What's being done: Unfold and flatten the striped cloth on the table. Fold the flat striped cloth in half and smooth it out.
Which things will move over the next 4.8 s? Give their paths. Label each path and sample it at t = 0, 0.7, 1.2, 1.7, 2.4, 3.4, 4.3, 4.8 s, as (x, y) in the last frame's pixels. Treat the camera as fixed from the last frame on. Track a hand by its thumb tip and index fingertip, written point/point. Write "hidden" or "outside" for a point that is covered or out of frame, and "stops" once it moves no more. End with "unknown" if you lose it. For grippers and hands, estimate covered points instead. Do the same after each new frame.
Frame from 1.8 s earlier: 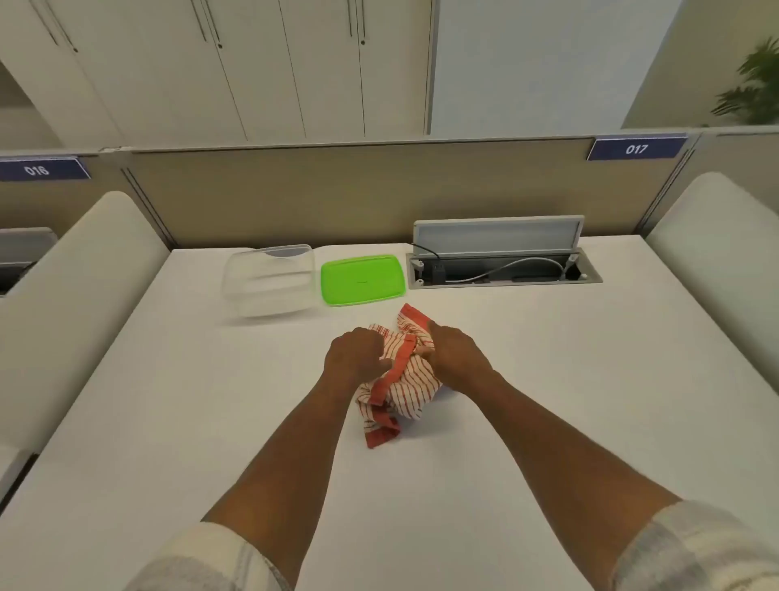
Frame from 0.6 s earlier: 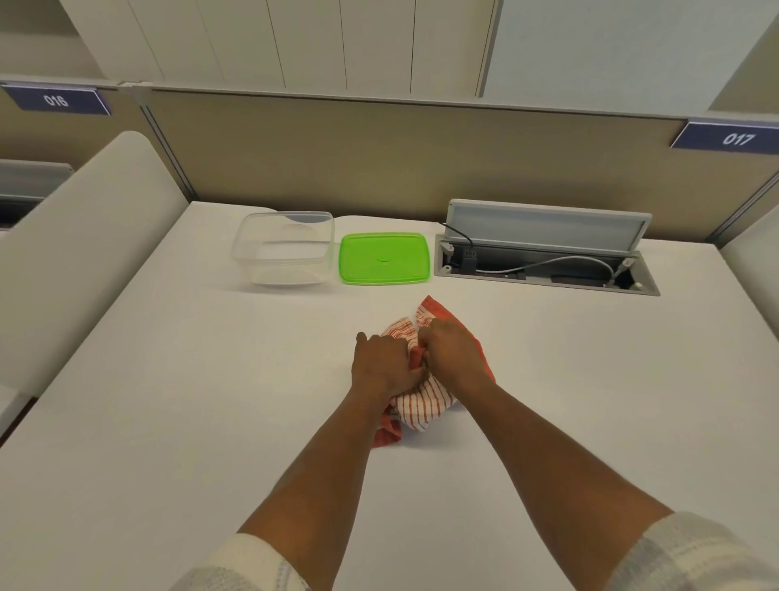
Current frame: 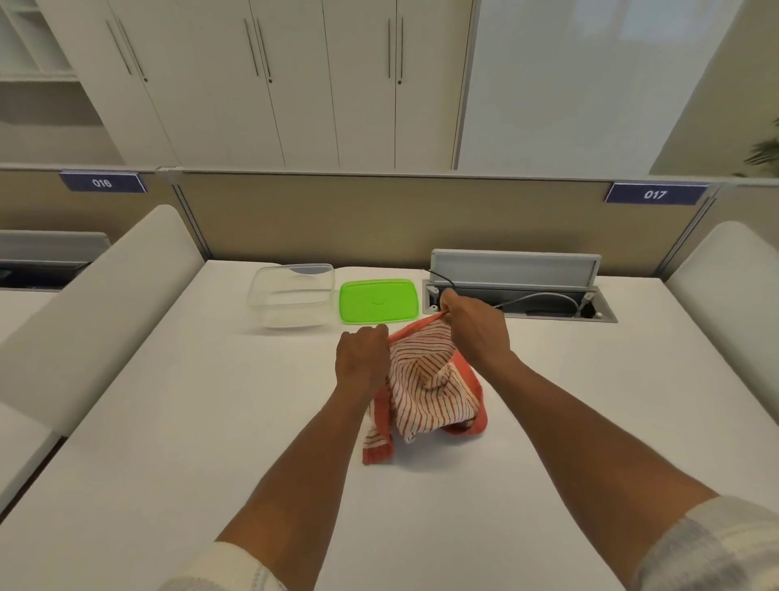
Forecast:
red and white striped cloth: (426, 388) (436, 341) (444, 325) (449, 308) (452, 276) (425, 426) (418, 396) (408, 400)
left hand: (375, 342)/(381, 343) (385, 302)/(379, 298) (344, 270)/(349, 276) (331, 221)/(339, 227) (334, 201)/(340, 204) (295, 412)/(309, 408) (325, 343)/(322, 349) (335, 351)/(317, 359)
right hand: (444, 315)/(445, 309) (513, 259)/(526, 259) (585, 225)/(583, 231) (589, 214)/(593, 222) (645, 213)/(639, 215) (562, 427)/(569, 426) (517, 340)/(521, 345) (403, 378)/(411, 362)

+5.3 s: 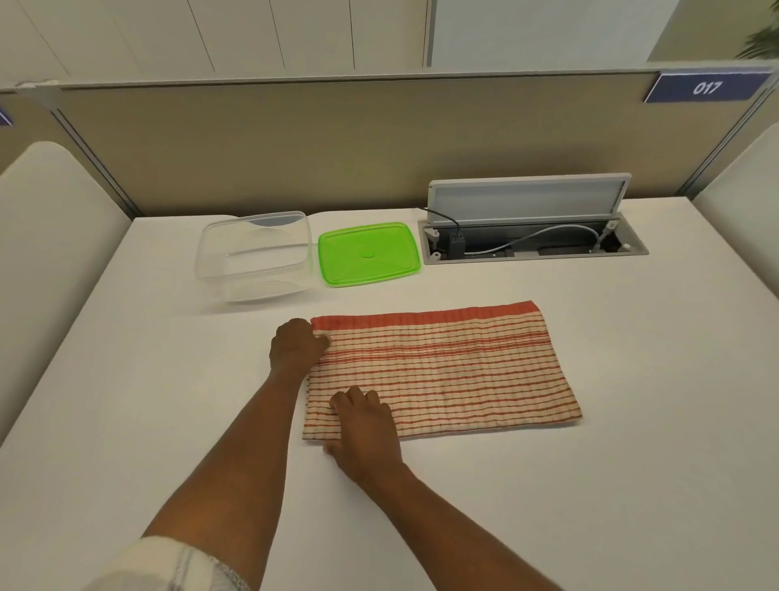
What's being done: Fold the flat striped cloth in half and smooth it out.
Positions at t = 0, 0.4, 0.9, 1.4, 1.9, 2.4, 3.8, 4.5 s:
red and white striped cloth: (438, 372) (433, 370) (473, 371) (507, 373) (501, 378) (494, 361) (508, 358) (502, 346)
left hand: (328, 338)/(314, 340) (322, 328)/(302, 320) (392, 290)/(373, 269) (521, 304)/(506, 280) (525, 327)/(524, 313) (503, 400)/(494, 381) (439, 344)/(440, 352) (447, 328)/(444, 326)
right hand: (323, 438)/(334, 398) (330, 408)/(327, 398) (430, 384)/(431, 390) (541, 391)/(540, 402) (566, 408)/(587, 395) (538, 431)/(537, 399) (579, 347)/(575, 347) (547, 306)/(554, 309)

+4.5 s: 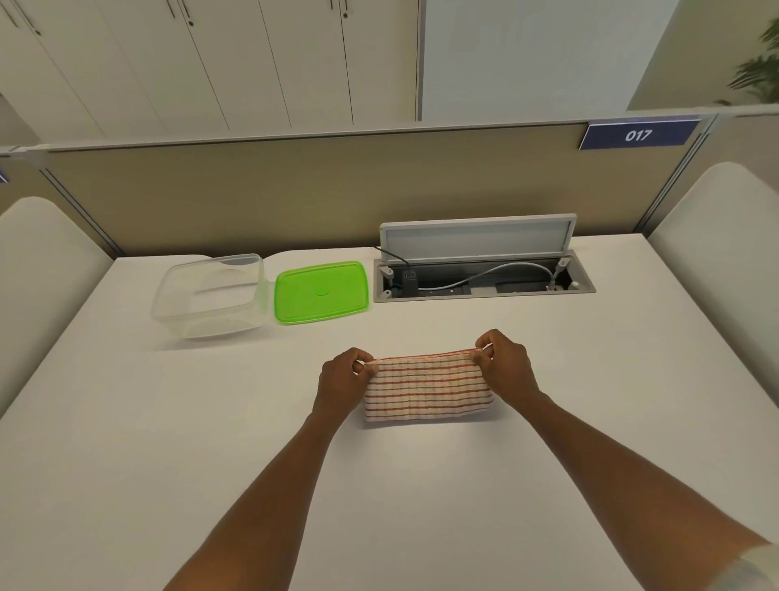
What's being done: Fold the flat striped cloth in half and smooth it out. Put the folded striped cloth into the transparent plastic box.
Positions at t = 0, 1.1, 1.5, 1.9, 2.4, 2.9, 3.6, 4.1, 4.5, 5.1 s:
red and white striped cloth: (427, 386) (427, 382) (432, 382) (429, 384) (428, 390) (430, 394) (406, 389) (294, 325) (190, 266) (182, 274)
left hand: (374, 368)/(372, 366) (398, 369)/(402, 342) (407, 385)/(404, 351) (379, 377)/(361, 372) (379, 395)/(365, 393) (380, 400)/(375, 403) (353, 388)/(348, 388) (241, 331)/(237, 331) (155, 271)/(149, 272) (166, 276)/(157, 278)
right hand: (472, 348)/(479, 350) (447, 363)/(463, 342) (458, 370)/(468, 348) (468, 366)/(488, 362) (468, 386)/(489, 373) (467, 386)/(481, 372) (443, 386)/(460, 370) (343, 316)/(352, 302) (255, 263)/(264, 250) (242, 273)/(255, 260)

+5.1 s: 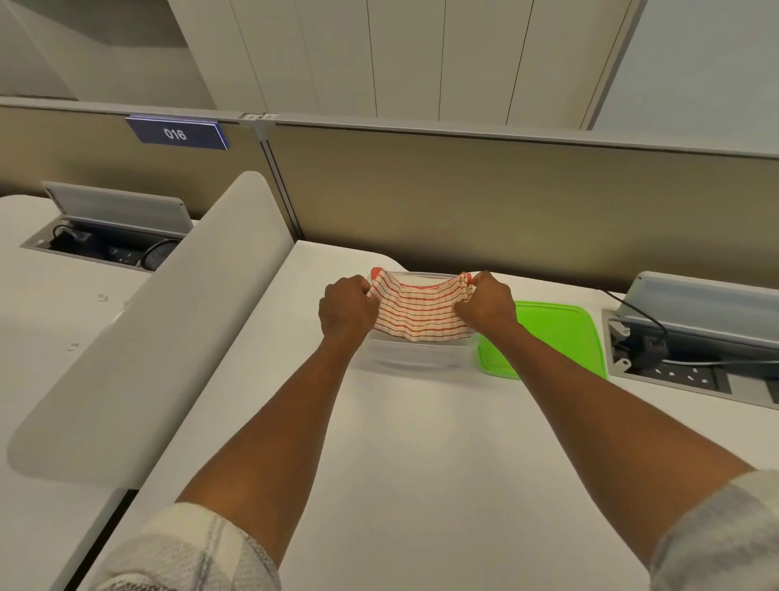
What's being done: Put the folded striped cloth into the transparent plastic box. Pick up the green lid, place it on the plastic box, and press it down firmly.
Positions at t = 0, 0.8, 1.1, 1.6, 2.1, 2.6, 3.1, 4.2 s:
red and white striped cloth: (420, 307) (426, 324) (436, 330) (436, 330) (436, 330) (436, 330) (436, 330) hidden
green plastic lid: (548, 338) (548, 338) (548, 338) (548, 338) (540, 344) (573, 353) (578, 354) (432, 307)
left hand: (378, 291)/(364, 289) (382, 313)/(368, 307) (406, 305)/(395, 276) (510, 384)/(524, 375) (503, 376)/(512, 371) (519, 375)/(535, 372) (521, 334)/(511, 327) (387, 305)/(367, 291)
right hand: (463, 306)/(475, 289) (481, 311)/(476, 294) (506, 317)/(513, 292) (594, 380)/(582, 357) (606, 393)/(588, 376) (644, 402)/(637, 386) (671, 358)/(678, 357) (478, 305)/(496, 290)

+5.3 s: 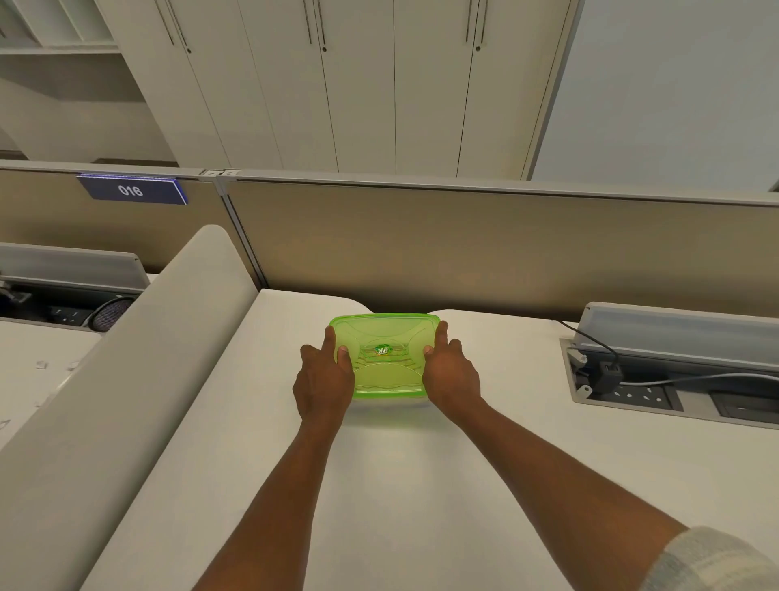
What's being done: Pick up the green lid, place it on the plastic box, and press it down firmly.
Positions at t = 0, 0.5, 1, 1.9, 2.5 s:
left hand: (340, 348)/(327, 330) (339, 346)/(325, 321) (341, 346)/(325, 321) (349, 346)/(328, 321) (374, 338)/(362, 311)

